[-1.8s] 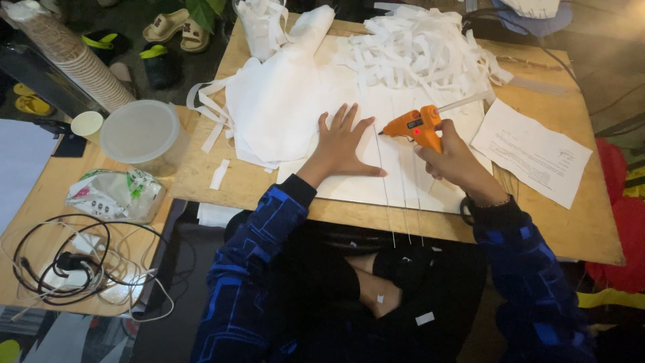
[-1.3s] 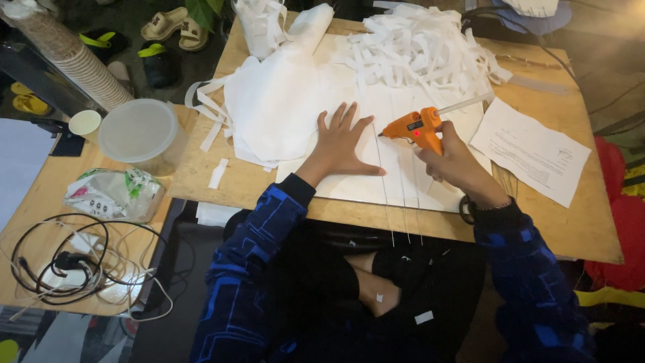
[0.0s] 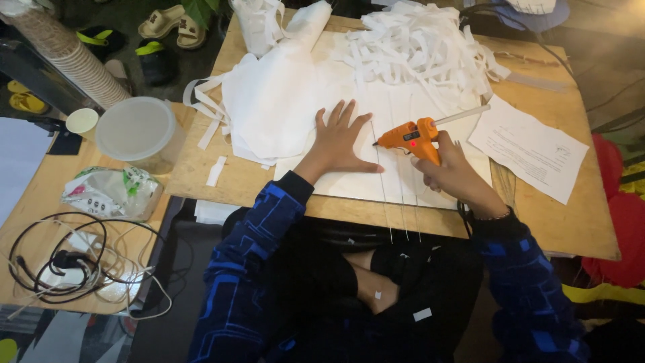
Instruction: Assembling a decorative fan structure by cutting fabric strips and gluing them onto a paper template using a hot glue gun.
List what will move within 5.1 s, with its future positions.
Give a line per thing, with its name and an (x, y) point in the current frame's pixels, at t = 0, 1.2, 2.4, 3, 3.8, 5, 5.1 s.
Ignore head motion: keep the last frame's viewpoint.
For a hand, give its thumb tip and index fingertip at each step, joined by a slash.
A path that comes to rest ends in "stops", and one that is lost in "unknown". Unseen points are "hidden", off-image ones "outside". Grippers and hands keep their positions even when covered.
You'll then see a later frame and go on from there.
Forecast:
orange hot glue gun: (411, 135) (419, 143) (417, 151) (422, 153) (545, 141) (525, 148) (525, 148)
left hand: (384, 173)/(371, 117) (384, 173)/(371, 117) (385, 172)/(371, 116) (383, 172)/(371, 116) (379, 168)/(368, 107) (364, 148)/(375, 98) (365, 149)/(374, 97)
right hand: (417, 164)/(423, 144) (426, 173)/(430, 152) (420, 177)/(425, 158) (426, 179)/(430, 157) (547, 154)/(538, 167) (407, 115)/(414, 102) (391, 107)/(391, 108)

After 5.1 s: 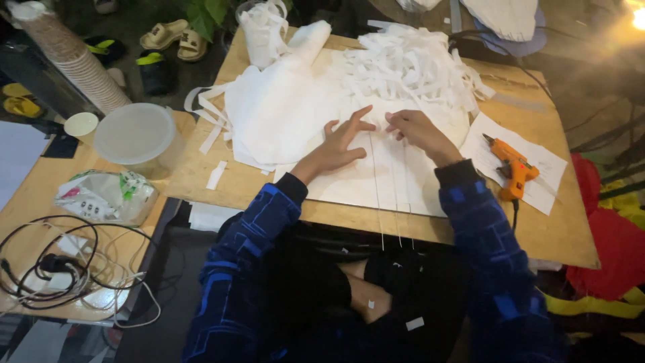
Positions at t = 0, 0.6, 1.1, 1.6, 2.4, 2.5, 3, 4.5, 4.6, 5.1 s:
narrow white fabric strip: (381, 121) (373, 124) (376, 127) (383, 122) (377, 165) (376, 166) (376, 173) (374, 178) stops
left hand: (363, 158)/(372, 110) (374, 189)/(368, 115) (382, 194)/(371, 119) (381, 194)/(368, 127) (358, 155)/(366, 137) (357, 153)/(366, 138) (361, 151)/(366, 137) (376, 170)/(366, 136) stops
right hand: (388, 120)/(388, 121) (375, 122)/(376, 124) (374, 125)/(374, 124) (380, 132)/(382, 124) (379, 177)/(377, 174) (382, 176)/(378, 175) (383, 190)/(376, 184) (386, 204)/(376, 196) (381, 203)/(376, 198) (386, 206)/(377, 198)

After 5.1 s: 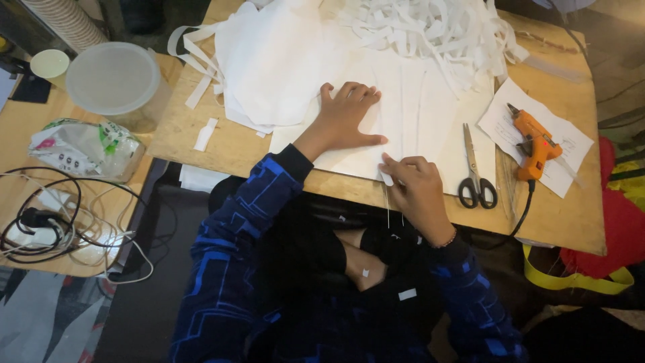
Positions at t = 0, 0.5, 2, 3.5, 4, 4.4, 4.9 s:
orange hot glue gun: (536, 137) (536, 137) (536, 137) (536, 137) (536, 137) (537, 136) (567, 127)
narrow white fabric strip: (385, 150) (385, 152) (379, 156) (390, 162) (380, 159) (384, 114) (381, 124)
left hand: (386, 140)/(378, 96) (386, 143)/(377, 97) (369, 121)/(378, 102) (395, 147)/(384, 95) (387, 164)/(382, 163) (385, 111)/(381, 115) (379, 111)/(378, 116)
right hand: (393, 179)/(384, 170) (393, 178)/(382, 173) (395, 168)/(376, 142) (417, 206)/(397, 176) (548, 166)/(548, 181) (524, 152)/(540, 166) (543, 162)/(556, 146)

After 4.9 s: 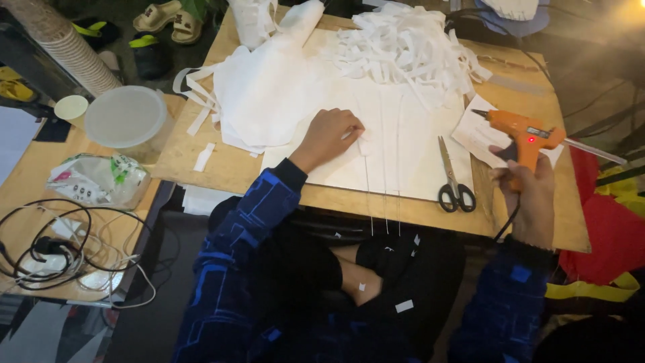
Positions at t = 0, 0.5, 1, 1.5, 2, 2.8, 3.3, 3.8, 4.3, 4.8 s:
orange hot glue gun: (524, 131) (424, 151) (407, 150) (405, 150) (404, 151) (403, 152) (403, 154) (403, 156) (403, 160) (405, 165)
left hand: (360, 130)/(360, 134) (376, 186)/(362, 129) (373, 188)/(363, 130) (374, 189)/(364, 130) stops
right hand: (510, 164)/(519, 149) (437, 173)/(444, 161) (414, 170)/(422, 158) (413, 170)/(420, 159) (412, 171)/(421, 158) (413, 170)/(422, 157) (412, 174)/(422, 161) (412, 177)/(420, 164) (412, 180)/(420, 167) (415, 187)/(423, 173)

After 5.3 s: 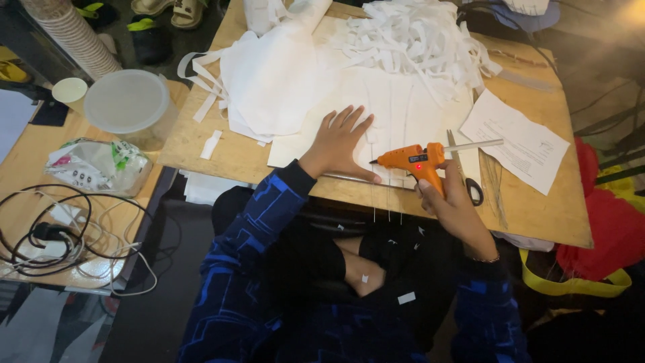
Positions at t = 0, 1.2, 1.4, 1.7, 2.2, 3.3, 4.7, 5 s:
orange hot glue gun: (414, 159) (419, 168) (420, 170) (417, 170) (444, 162) (516, 143) stops
narrow white fabric strip: (370, 136) (370, 136) (370, 136) (370, 136) (370, 136) (373, 119) (383, 146) (378, 161)
left hand: (383, 186)/(372, 119) (381, 190)/(373, 118) (381, 191)/(373, 118) (381, 191)/(373, 118) (378, 191)/(373, 118) (376, 110)/(375, 107) (354, 140)/(375, 138) (353, 146)/(370, 146)
right hand: (423, 183)/(431, 168) (430, 191)/(436, 180) (429, 193)/(435, 182) (427, 195)/(432, 183) (452, 184)/(457, 173) (524, 151)/(515, 175) (380, 156)/(383, 152) (379, 174)/(381, 174)

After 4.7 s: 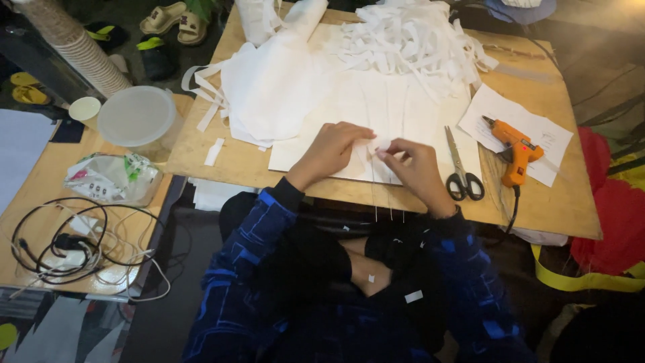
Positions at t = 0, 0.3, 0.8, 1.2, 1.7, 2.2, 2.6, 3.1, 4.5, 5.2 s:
black-handled scissors: (459, 168) (459, 168) (459, 168) (459, 168) (459, 168) (459, 168) (459, 168) (459, 168) (458, 168) (409, 196)
narrow white fabric strip: (380, 146) (376, 161) (373, 167) (374, 169) (371, 172) (371, 172) (371, 172) (371, 172) (374, 167) (367, 169)
left hand: (351, 142)/(372, 139) (351, 148)/(369, 147) (358, 152)/(368, 148) (370, 162)/(369, 147) (377, 174)/(370, 145) (372, 172)/(372, 144) (360, 161)/(370, 147) (359, 159)/(371, 146) (378, 169)/(374, 165) (365, 167)/(361, 171)
right hand: (377, 156)/(381, 152) (378, 174)/(380, 174) (376, 178)/(380, 182) (375, 180)/(378, 185) (391, 181)/(379, 171) (382, 165)/(371, 151) (381, 173)/(370, 159) (381, 186)/(372, 172) (462, 186)/(476, 173) (432, 221)/(423, 197)

